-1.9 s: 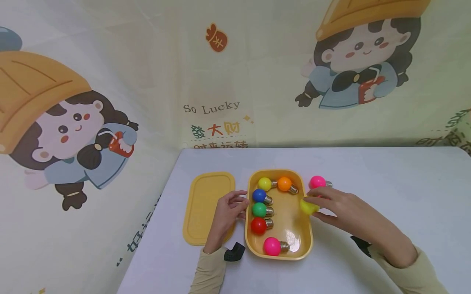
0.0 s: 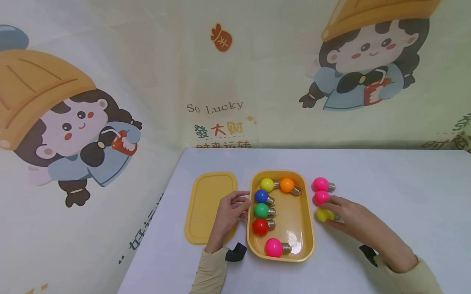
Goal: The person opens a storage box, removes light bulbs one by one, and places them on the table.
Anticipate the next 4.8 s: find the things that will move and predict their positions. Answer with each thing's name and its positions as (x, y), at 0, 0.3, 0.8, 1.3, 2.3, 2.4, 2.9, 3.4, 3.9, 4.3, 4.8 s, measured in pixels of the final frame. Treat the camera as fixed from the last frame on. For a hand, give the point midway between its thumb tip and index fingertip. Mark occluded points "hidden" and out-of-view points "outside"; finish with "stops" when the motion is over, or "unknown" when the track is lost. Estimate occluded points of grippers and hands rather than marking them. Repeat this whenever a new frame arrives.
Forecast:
right hand: (323, 219) (324, 218) (324, 217) (322, 214) (305, 201) (303, 200) (293, 197) (286, 192) (284, 191) (284, 192) (285, 197)

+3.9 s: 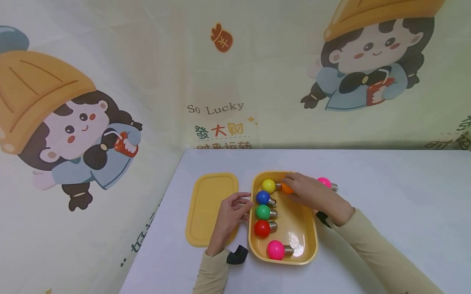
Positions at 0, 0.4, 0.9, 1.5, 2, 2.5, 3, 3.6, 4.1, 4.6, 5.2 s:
orange light bulb: (288, 187) (288, 188) (289, 194) (288, 194) (291, 194) (299, 197) (309, 202) (321, 211) (326, 220) (330, 228) (330, 234)
right hand: (285, 193) (285, 193) (287, 198) (287, 198) (290, 201) (301, 205) (311, 211) (322, 220) (328, 229) (331, 237) (330, 243)

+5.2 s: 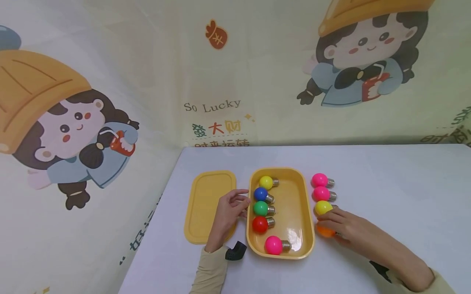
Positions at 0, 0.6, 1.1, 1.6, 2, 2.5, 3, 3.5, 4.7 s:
orange light bulb: (326, 229) (327, 229) (328, 232) (328, 233) (333, 245) stops
right hand: (327, 237) (328, 235) (328, 238) (325, 238) (322, 237) (309, 232) (287, 243) (276, 250) (279, 249)

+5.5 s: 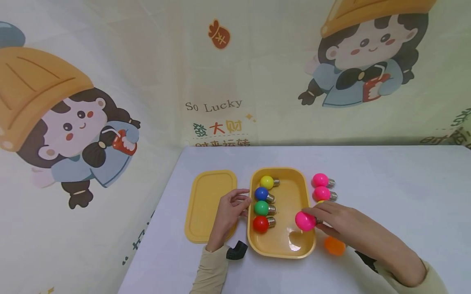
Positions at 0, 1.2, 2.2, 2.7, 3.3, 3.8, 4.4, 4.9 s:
pink light bulb: (308, 220) (331, 223) stops
right hand: (313, 228) (335, 232) (336, 233) (337, 232) (329, 224) (311, 220) (291, 221) (273, 226)

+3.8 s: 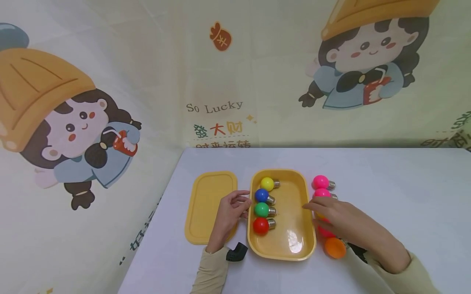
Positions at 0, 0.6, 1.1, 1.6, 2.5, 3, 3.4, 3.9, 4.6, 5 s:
red light bulb: (263, 226) (263, 226) (263, 226) (263, 226) (260, 231) (262, 228) (269, 222) (280, 215) (296, 205) (310, 198)
right hand: (310, 222) (290, 223) (272, 228) (262, 231) (258, 238) (260, 234) (268, 229) (280, 223) (299, 214) (312, 208)

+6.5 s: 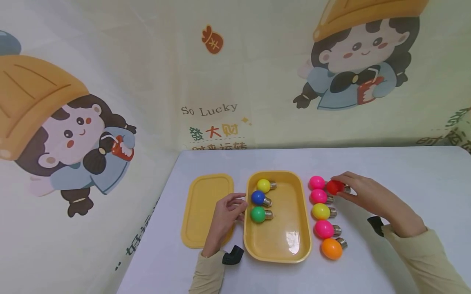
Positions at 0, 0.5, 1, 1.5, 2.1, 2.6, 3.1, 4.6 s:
right hand: (337, 194) (338, 194) (339, 197) (337, 195) (323, 192) (303, 195) (286, 199) (259, 218)

